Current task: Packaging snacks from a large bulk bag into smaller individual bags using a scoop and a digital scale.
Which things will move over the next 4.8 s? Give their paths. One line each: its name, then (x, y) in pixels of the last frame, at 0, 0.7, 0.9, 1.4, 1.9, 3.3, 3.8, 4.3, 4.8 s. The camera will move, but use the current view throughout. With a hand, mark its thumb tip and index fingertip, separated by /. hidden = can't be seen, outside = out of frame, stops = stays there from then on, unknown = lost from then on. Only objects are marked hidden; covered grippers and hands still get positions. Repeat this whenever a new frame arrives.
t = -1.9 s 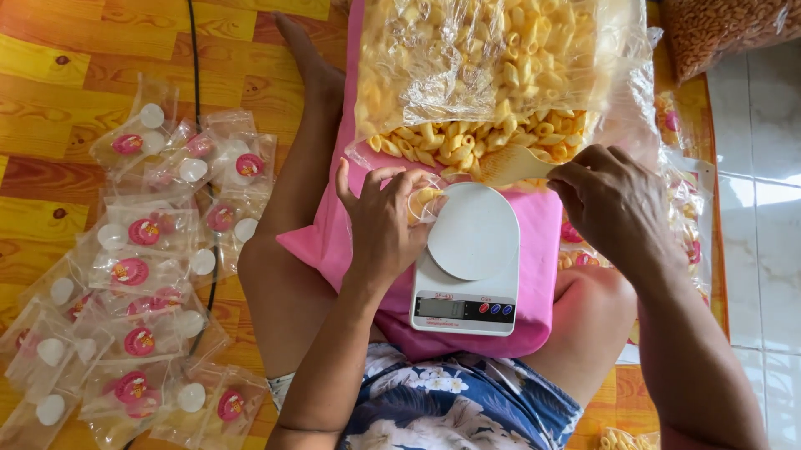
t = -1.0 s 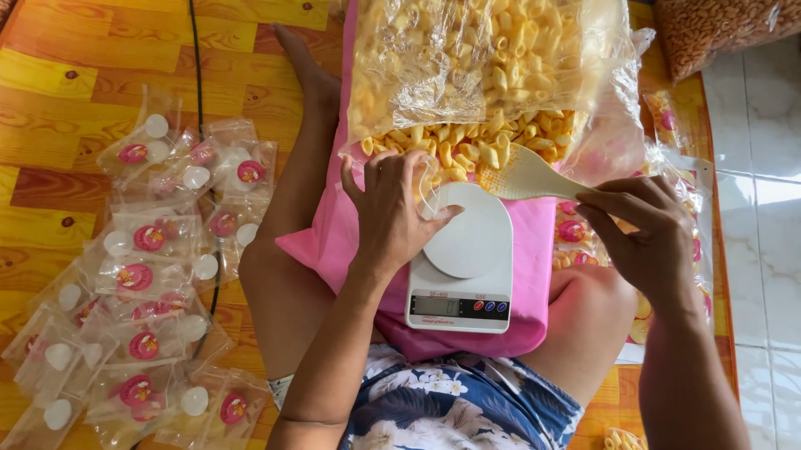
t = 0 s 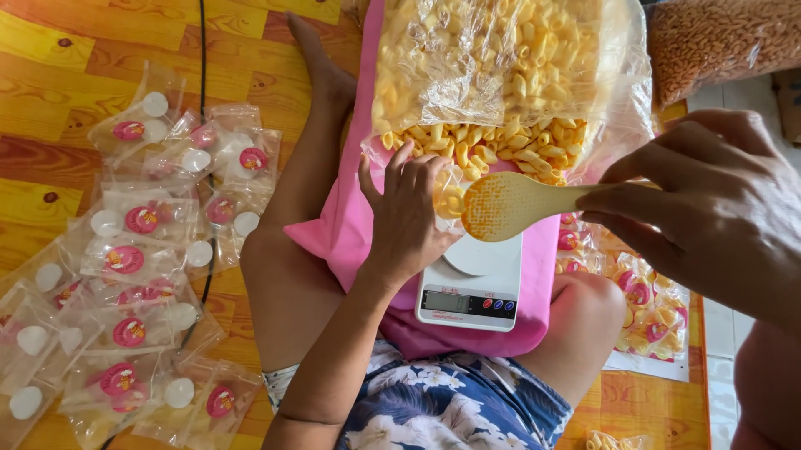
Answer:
cream plastic rice paddle: (526, 204) (522, 204) (521, 206) (528, 190) (519, 165) (535, 186) (537, 180) (536, 194) (548, 186)
small clear zip bag with pink label: (443, 198) (443, 203) (440, 204) (434, 205) (422, 201) (449, 183) (449, 181) (453, 183) (446, 191)
left hand: (469, 218)/(445, 157) (466, 226)/(445, 166) (464, 222)/(444, 169) (465, 218)/(442, 175) (455, 210)/(438, 174) (479, 212)/(457, 141) (483, 211)/(456, 146) (475, 207)/(464, 152) (467, 191)/(459, 154)
right hand: (597, 215)/(590, 200) (584, 215)/(587, 198) (580, 221)/(581, 206) (589, 195)/(591, 193) (550, 177)/(552, 176) (597, 207)/(586, 196) (594, 199)/(588, 199) (600, 221)/(594, 216) (619, 212)/(610, 211)

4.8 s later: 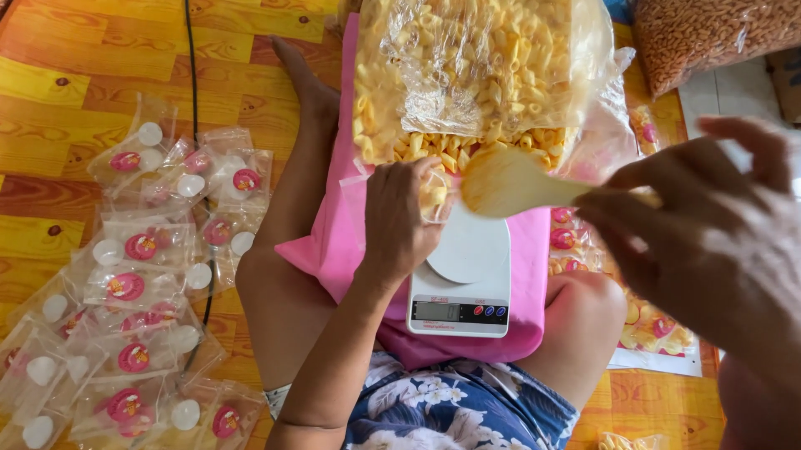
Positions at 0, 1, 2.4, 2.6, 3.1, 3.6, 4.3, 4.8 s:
cream plastic rice paddle: (523, 185) (499, 179) (506, 178) (506, 178) (499, 179) (514, 176) (523, 177) (526, 174)
small clear zip bag with pink label: (431, 196) (427, 201) (463, 281) (451, 323) (417, 292) (416, 236) (419, 223) (417, 220)
left hand: (452, 195)/(439, 160) (472, 231)/(429, 154) (457, 282)/(479, 260) (455, 345)/(507, 306) (452, 329)/(460, 272) (456, 256)/(426, 206) (452, 244)/(427, 190) (451, 241)/(428, 185)
right hand: (593, 205)/(585, 205) (508, 201)/(518, 182) (509, 272)/(491, 271) (506, 327)/(475, 329) (538, 214)/(538, 193) (543, 203)/(545, 181) (558, 203)/(560, 183) (560, 203)/(563, 181)

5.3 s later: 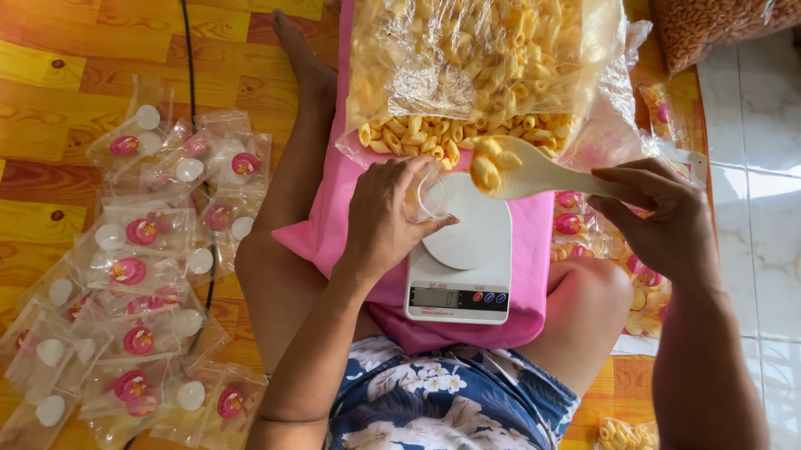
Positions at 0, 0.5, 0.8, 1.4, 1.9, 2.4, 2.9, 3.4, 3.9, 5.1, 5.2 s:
cream plastic rice paddle: (536, 174) (524, 200) (520, 196) (527, 181) (524, 158) (487, 154) (534, 158) (525, 183) (512, 166) (492, 144) (478, 143)
small clear zip bag with pink label: (425, 199) (433, 202) (436, 202) (435, 202) (404, 196) (399, 194) (420, 182) (429, 188) (432, 187) (400, 219) (405, 231)
left hand: (456, 221)/(433, 159) (452, 225)/(442, 159) (458, 229)/(443, 158) (465, 228)/(443, 156) (430, 204)/(407, 168) (441, 213)/(403, 151) (448, 210)/(421, 140) (452, 215)/(435, 139) (457, 214)/(433, 134) (420, 235)/(433, 162) (412, 236)/(443, 167)
right hand: (596, 204)/(599, 175) (616, 202)/(595, 173) (622, 181)/(599, 163) (635, 175)/(616, 144) (591, 165)/(586, 154) (535, 176)/(530, 155) (587, 193)/(591, 169) (616, 186)/(598, 162) (615, 142)/(586, 121) (527, 189)/(529, 173) (507, 192)/(514, 172)

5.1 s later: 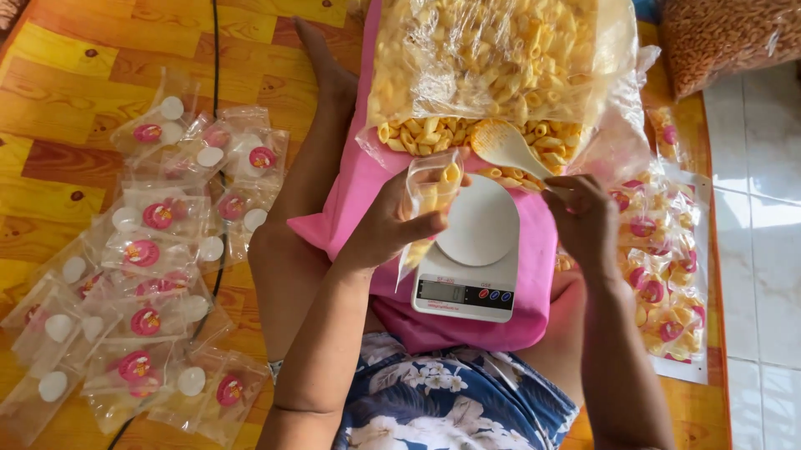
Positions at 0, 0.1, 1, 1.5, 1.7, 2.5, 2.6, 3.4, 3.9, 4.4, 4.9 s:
cream plastic rice paddle: (511, 150) (498, 149) (489, 163) stops
small clear zip bag with pink label: (428, 210) (433, 221) (474, 284) (463, 291) (467, 291) (456, 289) (455, 288) (454, 278) (458, 294) (457, 289) (448, 309)
left hand: (449, 224)/(460, 159) (442, 223)/(469, 164) (492, 279)/(525, 245) (489, 273)/(516, 249) (490, 278)/(522, 253) (485, 289)/(503, 260) (484, 295)/(506, 257) (455, 262)/(511, 247) (457, 276)/(512, 273) (465, 274)/(508, 257) (477, 295)/(505, 275)
right hand: (542, 195)/(545, 179) (524, 197)/(531, 178) (502, 296)/(510, 256) (502, 283)/(483, 263) (489, 311)/(486, 263) (539, 161)/(541, 156) (528, 155)/(533, 148) (538, 211)/(531, 212) (499, 263)/(491, 259) (510, 306)/(505, 268) (477, 322)/(460, 278)

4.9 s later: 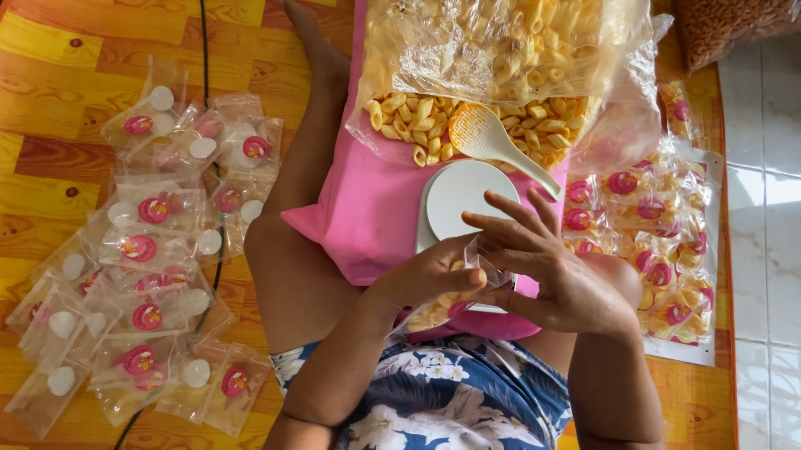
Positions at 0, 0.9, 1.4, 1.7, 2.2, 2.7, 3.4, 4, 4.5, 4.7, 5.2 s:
small clear zip bag with pink label: (451, 292) (485, 270) (480, 254) (483, 255) (498, 256) (546, 269) (547, 224) (488, 206) (486, 191) stops
left hand: (481, 278)/(510, 256) (497, 261)/(473, 217) (482, 234)/(472, 235) (481, 233)/(477, 232) (499, 226)/(499, 222) (553, 247)/(551, 248) (469, 220)/(493, 195) (465, 225)/(471, 209) (411, 195)/(404, 175) (409, 192)/(409, 175) (412, 189)/(410, 169)
right hand: (481, 306)/(464, 260) (566, 259)/(543, 231) (514, 240)/(519, 241) (516, 237)/(519, 243) (534, 247)/(537, 229) (571, 268)/(577, 274) (615, 279)/(618, 269) (544, 217)/(560, 178) (596, 198)/(603, 175) (569, 215)/(571, 199) (540, 205)/(560, 185)

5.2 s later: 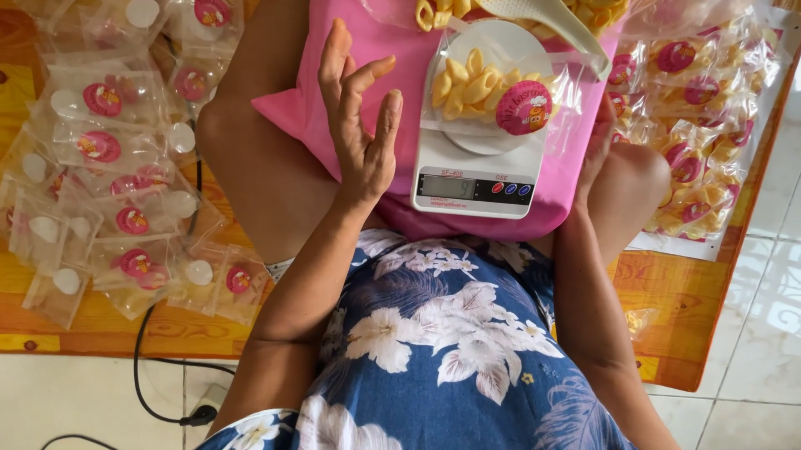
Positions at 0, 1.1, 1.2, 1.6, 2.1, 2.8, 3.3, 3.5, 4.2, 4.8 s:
small clear zip bag with pink label: (503, 99) (550, 110) (620, 128) (657, 136) hidden hidden hidden hidden hidden hidden
large clear bag of yellow tube snacks: (482, 5) (482, 5) (482, 5) outside outside outside outside outside outside outside
left hand: (399, 97)/(397, 64) (399, 67)/(387, 20) (418, 52)/(406, 12) outside outside outside outside outside outside outside
right hand: (565, 114)/(595, 87) (627, 122)/(674, 76) (682, 145)/(724, 99) (712, 162)/(713, 150) outside outside outside outside outside (554, 69)/(585, 56)

